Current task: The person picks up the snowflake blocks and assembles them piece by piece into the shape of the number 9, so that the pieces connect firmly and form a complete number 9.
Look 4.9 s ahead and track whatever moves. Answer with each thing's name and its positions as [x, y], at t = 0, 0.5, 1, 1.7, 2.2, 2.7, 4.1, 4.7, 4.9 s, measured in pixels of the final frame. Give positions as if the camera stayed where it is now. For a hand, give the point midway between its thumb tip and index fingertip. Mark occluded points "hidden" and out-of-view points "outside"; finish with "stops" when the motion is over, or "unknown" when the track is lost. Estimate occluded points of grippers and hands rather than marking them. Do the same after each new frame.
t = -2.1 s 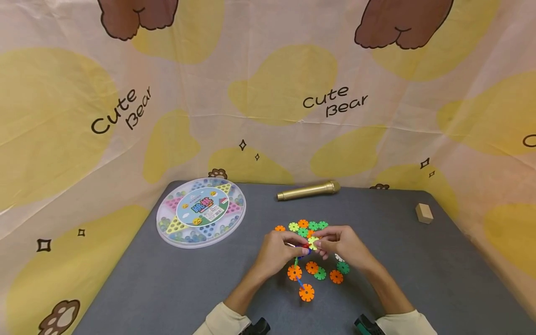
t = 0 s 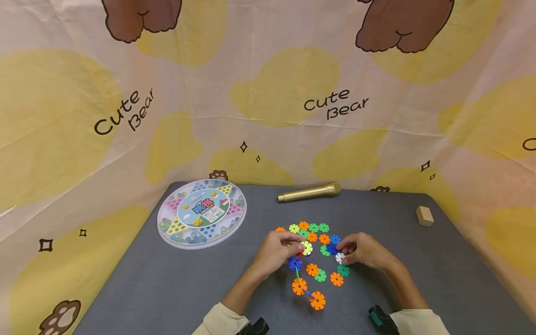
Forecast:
white snowflake block: [341, 258] [342, 257] [333, 248] [320, 248] [316, 248] [315, 248] [309, 248] stops
right hand: [336, 258] [338, 259] [331, 249] [317, 250] [313, 250] [311, 251] [326, 253] [336, 270] [337, 272]

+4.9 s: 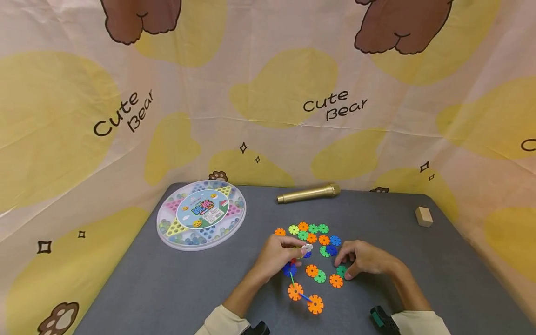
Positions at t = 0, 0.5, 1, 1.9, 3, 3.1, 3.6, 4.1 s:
dark green snowflake block: [342, 271] [339, 259] [325, 250] [319, 248] [317, 251] stops
right hand: [337, 273] [336, 259] [322, 248] [316, 246] [314, 248] stops

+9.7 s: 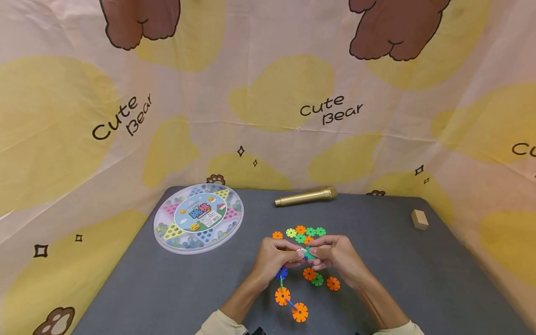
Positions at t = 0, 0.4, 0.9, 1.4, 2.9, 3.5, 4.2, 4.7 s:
multicolored snowflake block chain: [285, 284] [285, 284] [292, 283] [292, 295] [291, 293] [293, 295] [294, 293] [296, 291]
white snowflake block: [301, 251] [302, 251] [301, 258] [300, 264] [294, 262] [297, 263] [296, 260] [297, 257]
orange snowflake block: [333, 284] [333, 284] [333, 284] [333, 284] [333, 283] [332, 271] [315, 255] [310, 250]
right hand: [307, 249] [305, 248] [309, 246] [307, 256] [327, 282] [328, 273] [311, 256] [306, 253]

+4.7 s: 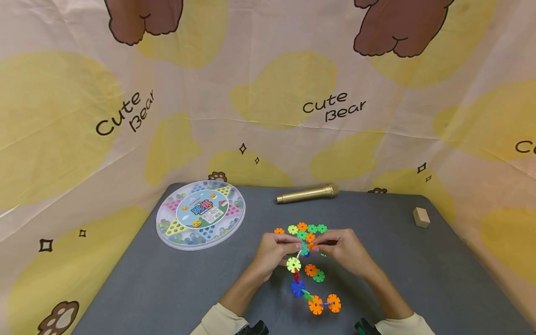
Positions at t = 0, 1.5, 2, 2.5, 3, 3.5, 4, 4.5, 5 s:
multicolored snowflake block chain: [298, 288] [293, 286] [290, 283] [291, 284] stops
orange snowflake block: [312, 247] [305, 245] [300, 242] [301, 243] [302, 244] [304, 246] stops
orange snowflake block: [311, 270] [311, 270] [311, 270] [311, 269] [315, 254] [314, 244] [315, 246] [314, 248] [312, 250]
right hand: [308, 250] [305, 251] [306, 263] [306, 272] [313, 255] [310, 242] [310, 244] stops

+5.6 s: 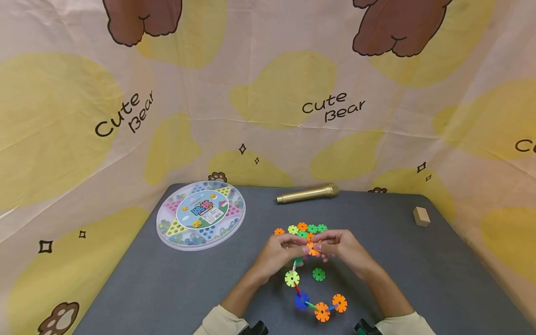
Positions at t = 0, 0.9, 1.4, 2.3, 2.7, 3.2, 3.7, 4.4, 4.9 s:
white snowflake block: [295, 268] [289, 277] [291, 277] [292, 279] [291, 277] [292, 278] [290, 276] [287, 279] [285, 277]
dark green snowflake block: [299, 261] [289, 267] [291, 266] [292, 268] [290, 267] [291, 267] [289, 266] stops
orange snowflake block: [301, 253] [297, 259] [297, 259] [299, 260] [297, 260] [297, 260] [296, 259] stops
orange snowflake block: [313, 248] [304, 254] [304, 253] [306, 255] [304, 254] [304, 254] [303, 253] [301, 257] [300, 257]
light green snowflake block: [318, 274] [318, 274] [318, 274] [318, 265] [317, 253] [314, 250] [312, 250] stops
right hand: [310, 246] [310, 251] [314, 265] [315, 267] [314, 256] [311, 254] [309, 253] stops

